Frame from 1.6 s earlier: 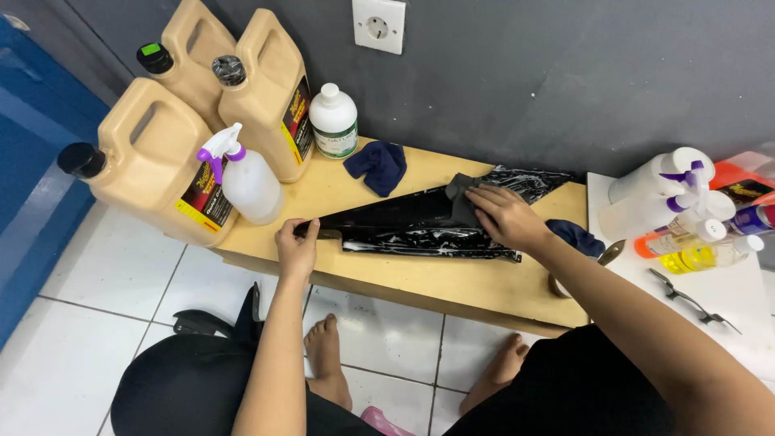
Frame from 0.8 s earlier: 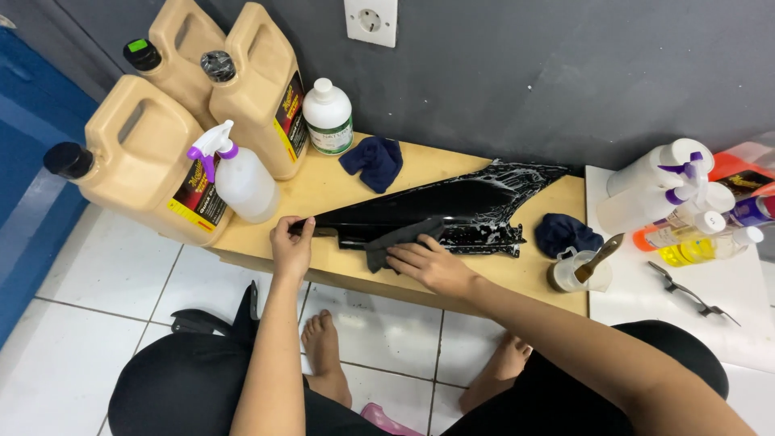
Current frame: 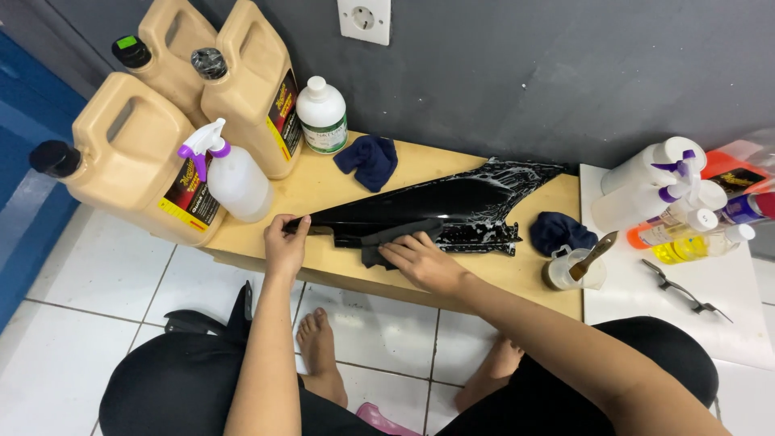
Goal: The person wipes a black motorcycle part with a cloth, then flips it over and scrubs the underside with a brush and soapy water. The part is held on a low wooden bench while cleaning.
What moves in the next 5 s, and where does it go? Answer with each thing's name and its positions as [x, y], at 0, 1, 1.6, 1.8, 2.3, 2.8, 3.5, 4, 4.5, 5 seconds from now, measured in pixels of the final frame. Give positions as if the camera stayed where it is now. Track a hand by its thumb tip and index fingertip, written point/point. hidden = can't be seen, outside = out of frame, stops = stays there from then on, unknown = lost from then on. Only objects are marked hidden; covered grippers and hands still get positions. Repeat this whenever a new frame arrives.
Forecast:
dark grey wiping cloth: [397, 241] [473, 246] [459, 240] [487, 244] [499, 257] [438, 242] [407, 229] [466, 213] [391, 233] [426, 209]
left hand: [306, 217]/[299, 222] [309, 218]/[295, 215] [379, 249]/[382, 177] [378, 248]/[382, 177] [381, 254]/[380, 186] [387, 271]/[381, 199] [386, 270]/[381, 196] [388, 270]/[379, 188] [377, 265]/[381, 186] [386, 272]/[384, 187]
right hand: [392, 263]/[381, 251] [463, 268]/[450, 253] [453, 254]/[440, 241] [476, 250]/[469, 242] [493, 250]/[491, 242] [426, 250]/[415, 234] [393, 245]/[399, 205] [461, 212]/[462, 185] [374, 242]/[373, 208] [415, 205]/[418, 181]

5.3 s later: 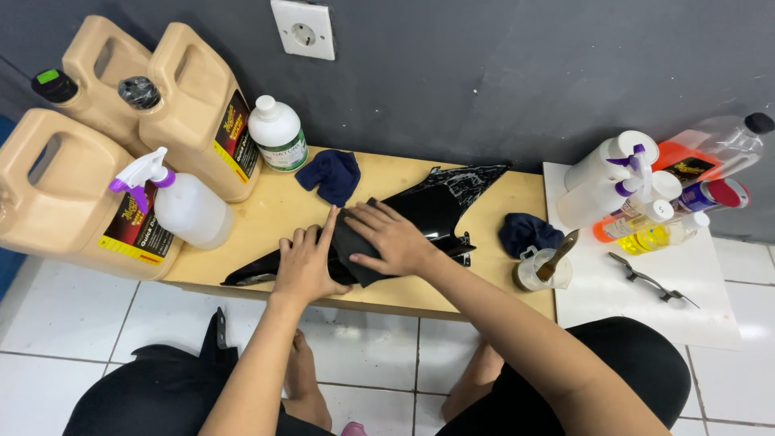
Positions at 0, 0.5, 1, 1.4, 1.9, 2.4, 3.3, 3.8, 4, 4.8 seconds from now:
black motorcycle fairing panel: [387, 228] [371, 241] [370, 242] [369, 243] [373, 244] [366, 244] stops
dark grey wiping cloth: [358, 246] [418, 188] [433, 178] [432, 179] [474, 187] [475, 181] [461, 258] [460, 259] [471, 259] [471, 261]
left hand: [348, 290]/[336, 210] [338, 299]/[320, 224] [336, 303]/[321, 233] [336, 305]/[321, 234] stops
right hand: [347, 258]/[345, 221] [415, 207]/[406, 192] [428, 192]/[426, 176] [423, 189]/[427, 175] [459, 181]/[466, 172] [460, 185]/[467, 170] [443, 276]/[439, 266] [441, 277]/[437, 266] [462, 267]/[458, 257] [462, 273]/[453, 271]

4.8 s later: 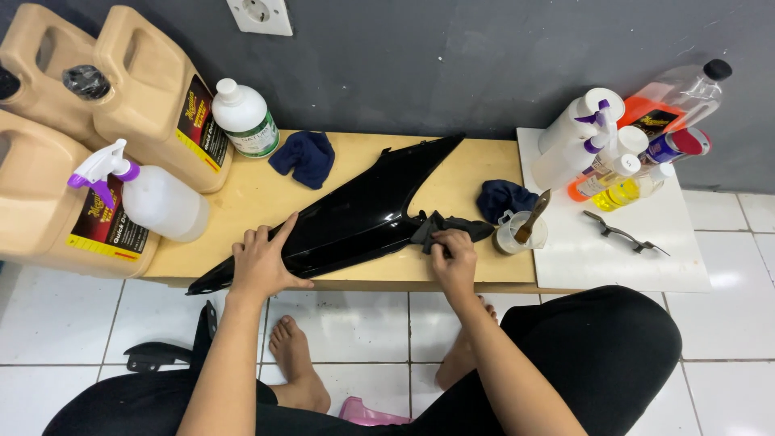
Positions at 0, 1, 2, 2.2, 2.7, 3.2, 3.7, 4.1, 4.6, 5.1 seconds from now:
black motorcycle fairing panel: [343, 220] [344, 221] [344, 221] [345, 222] [405, 189] [399, 140] [356, 167] [352, 169] [366, 185] [376, 195]
dark grey wiping cloth: [448, 230] [447, 224] [456, 213] [448, 202] [434, 241] [426, 253] [445, 241] [450, 202] [460, 162] [453, 130]
left hand: [313, 287]/[294, 216] [312, 288]/[295, 219] [311, 289]/[291, 221] [307, 294]/[288, 225] [366, 301]/[333, 216] [404, 299]/[401, 251] [210, 187]/[294, 149] [186, 148]/[267, 135] [306, 201]/[311, 197] [332, 219]/[333, 218]
right hand: [440, 243]/[431, 242] [429, 234]/[424, 225] [447, 219]/[440, 205] [454, 212]/[450, 201] [455, 205]/[440, 206] [401, 215]/[400, 205] [419, 198]/[413, 183] [429, 181]/[424, 159] [433, 150]/[426, 131] [424, 155]/[420, 146]

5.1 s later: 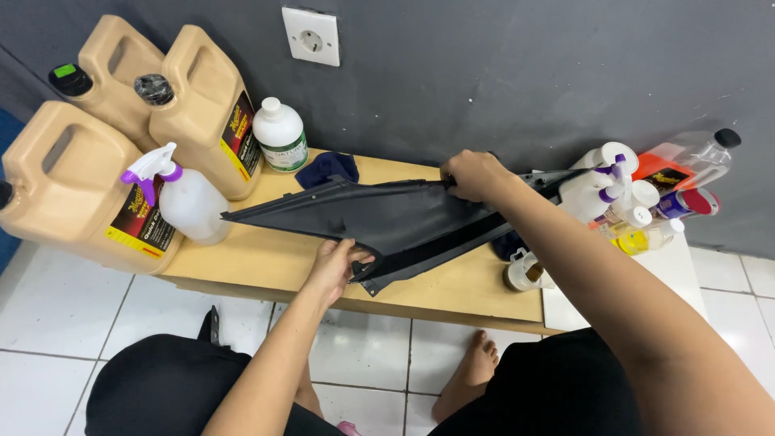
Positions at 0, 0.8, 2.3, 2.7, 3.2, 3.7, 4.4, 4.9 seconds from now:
dark grey wiping cloth: [484, 170] [602, 240] [561, 276] stops
wooden-handled brush: [535, 270] [535, 270] [519, 247] [519, 245] [525, 242] [525, 240] [384, 201] [278, 206]
left hand: [354, 240]/[354, 239] [347, 244]/[350, 248] [371, 246]/[366, 269] [368, 249]/[365, 232] [368, 247]/[363, 230] [267, 211]/[258, 210] [222, 225]/[253, 217] [218, 226]/[250, 220]
right hand: [451, 189]/[447, 180] [586, 217]/[584, 221] [507, 251]/[513, 253] [508, 246]/[510, 247] [515, 242]/[517, 246] [521, 235]/[528, 252] [400, 190]/[396, 198] [297, 196]/[292, 203]

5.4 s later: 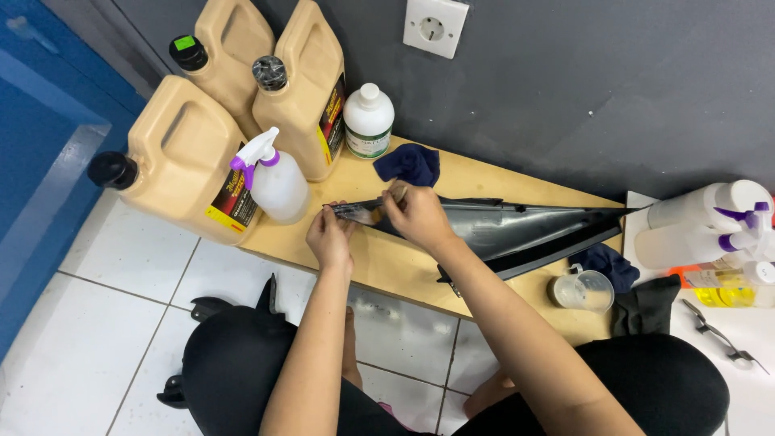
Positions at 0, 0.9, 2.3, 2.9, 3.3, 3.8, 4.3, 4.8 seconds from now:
black motorcycle fairing panel: [478, 233] [481, 232] [466, 227] stops
wooden-handled brush: [381, 206] [402, 215] [450, 231] [448, 215] [441, 204] [438, 205] [472, 232] [478, 220]
left hand: [326, 205]/[335, 201] [340, 209]/[335, 205] [330, 212]/[327, 210] [331, 212]/[327, 210] [332, 212]/[329, 210] [332, 212]/[330, 210] [359, 208]/[330, 205] [365, 217]/[354, 212]
right hand: [389, 194]/[390, 203] [400, 208]/[398, 208] [445, 230]/[453, 238] [451, 215]/[448, 213] [438, 206]/[431, 202] [437, 210]/[432, 205] [471, 224]/[470, 228] [481, 217]/[476, 218]

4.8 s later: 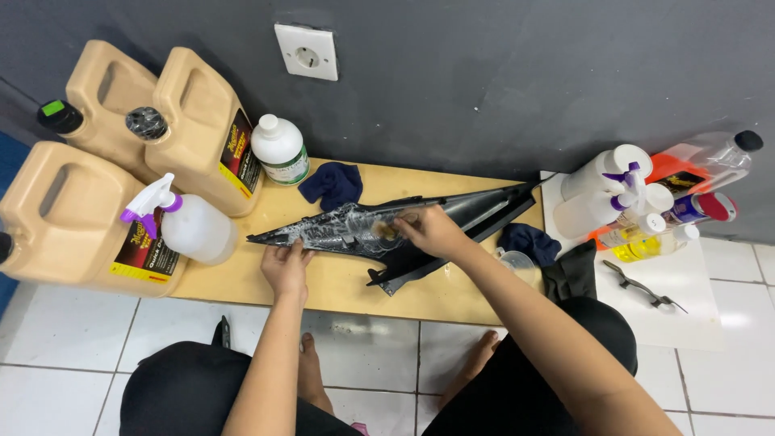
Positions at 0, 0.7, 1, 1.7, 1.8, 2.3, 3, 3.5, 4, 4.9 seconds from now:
wooden-handled brush: [395, 225] [411, 240] [407, 245] [403, 247] [396, 249] [390, 256] [424, 256] [532, 249] [521, 262] [431, 228]
left hand: [299, 242]/[288, 239] [297, 241]/[285, 237] [299, 238]/[285, 234] [299, 238]/[285, 234] [299, 238]/[285, 234] [298, 238]/[284, 234] [297, 238]/[284, 235] [298, 234]/[283, 231] [316, 242]/[309, 251] [323, 247]/[314, 251]
right hand: [396, 222]/[393, 224] [406, 236]/[413, 247] [402, 230]/[412, 238] [398, 231]/[406, 246] [388, 237]/[394, 255] [388, 236]/[391, 254] [418, 241]/[428, 258] [529, 233]/[537, 241] [521, 256]/[525, 258] [429, 223]/[430, 224]

